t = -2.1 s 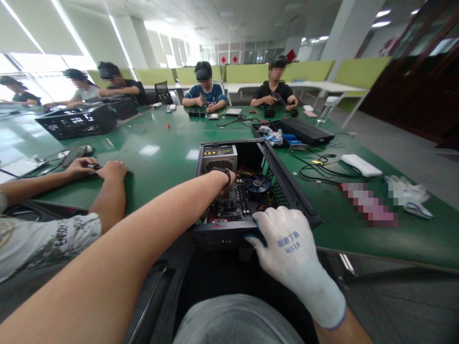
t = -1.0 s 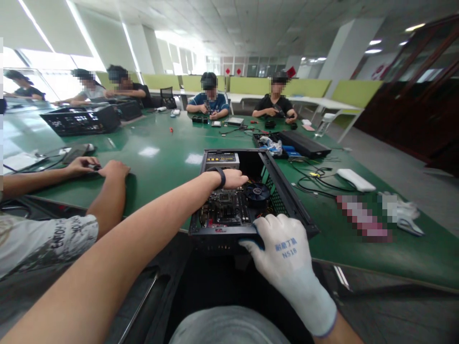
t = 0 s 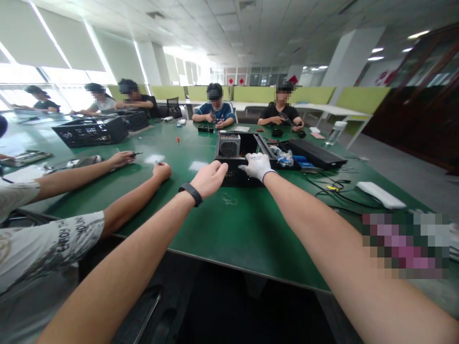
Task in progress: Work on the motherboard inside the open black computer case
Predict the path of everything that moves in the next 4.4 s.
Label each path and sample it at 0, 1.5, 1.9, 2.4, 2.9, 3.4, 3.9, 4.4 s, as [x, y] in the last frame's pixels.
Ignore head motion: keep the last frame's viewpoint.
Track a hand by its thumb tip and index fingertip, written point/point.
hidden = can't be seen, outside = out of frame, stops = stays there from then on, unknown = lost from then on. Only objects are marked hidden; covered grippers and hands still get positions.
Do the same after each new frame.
open black computer case: [242, 160] [263, 227] stops
left hand: [227, 164]/[222, 176] [231, 222]/[235, 214] [234, 225]/[235, 213] [243, 220]/[239, 210] unknown
right hand: [242, 167]/[248, 160] [269, 281]/[283, 272] stops

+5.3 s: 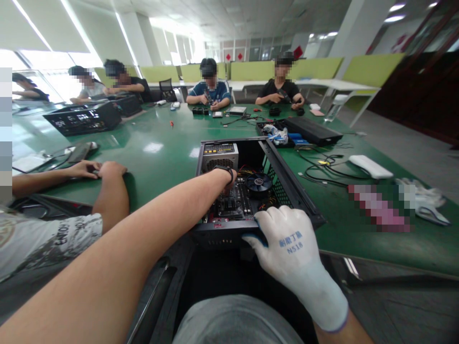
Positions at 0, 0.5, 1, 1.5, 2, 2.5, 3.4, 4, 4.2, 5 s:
open black computer case: [247, 193] [246, 193] [243, 193] [236, 154] [233, 135] [233, 139] [242, 194] [248, 195] stops
left hand: [227, 196]/[229, 187] [225, 198]/[226, 190] [242, 173]/[235, 170] [211, 128]/[212, 142] [203, 153]/[202, 164] [202, 148]/[204, 153] [233, 188]/[233, 183] [221, 197]/[226, 186] [224, 199]/[227, 186] [221, 196]/[226, 186]
right hand: [249, 234]/[260, 225] [249, 234]/[259, 223] [249, 231]/[259, 222] [235, 164]/[245, 156] [236, 140]/[240, 133] [234, 147]/[240, 141] [247, 232]/[256, 221] stops

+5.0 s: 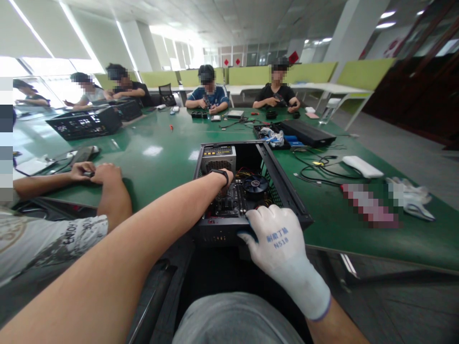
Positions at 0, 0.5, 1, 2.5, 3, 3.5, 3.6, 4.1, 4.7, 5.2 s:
open black computer case: [244, 194] [244, 193] [244, 193] [244, 192] [244, 193] [241, 193] [240, 188] [233, 151] [229, 137] [228, 141]
right hand: [244, 231]/[251, 221] [244, 231]/[252, 222] [244, 231]/[252, 222] [246, 230]/[252, 221] [245, 231]/[251, 221] [245, 229]/[252, 220] [244, 223]/[252, 214] [233, 162]/[240, 155] [232, 142]/[235, 136] [229, 151]/[236, 145]

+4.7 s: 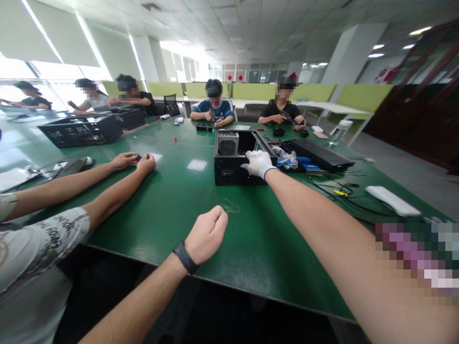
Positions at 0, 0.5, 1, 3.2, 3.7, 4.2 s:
open black computer case: [241, 159] [242, 164] [255, 200] [274, 259] stops
left hand: [226, 212]/[219, 225] [221, 193]/[220, 199] [249, 183]/[248, 174] unknown
right hand: [245, 165]/[248, 158] [242, 177]/[250, 170] [255, 227]/[264, 216] [279, 331]/[289, 314] [282, 333]/[291, 315] [281, 331]/[288, 312]

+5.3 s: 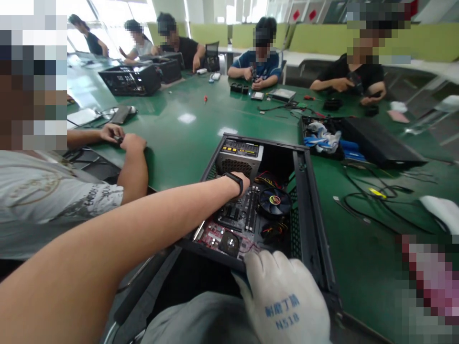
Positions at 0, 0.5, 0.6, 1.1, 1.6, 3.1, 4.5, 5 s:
left hand: [231, 199]/[238, 191] [245, 195]/[251, 192] [246, 194]/[252, 191] [233, 200]/[241, 190] [230, 200]/[240, 188] [231, 199]/[239, 192] [236, 201]/[241, 189] [236, 201]/[240, 189]

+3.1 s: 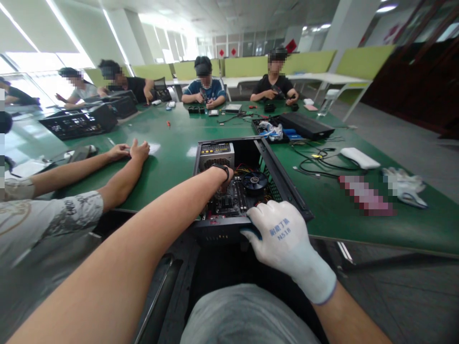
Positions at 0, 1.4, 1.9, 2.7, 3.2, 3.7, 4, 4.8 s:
open black computer case: [242, 190] [243, 190] [243, 190] [242, 190] [242, 191] [239, 187] [235, 159] [231, 137]
right hand: [246, 229]/[254, 223] [246, 228]/[253, 222] [246, 228]/[254, 222] [246, 229]/[253, 221] [246, 229]/[251, 219] [242, 216]/[254, 209] [234, 170]/[244, 162] [233, 144]/[237, 137]

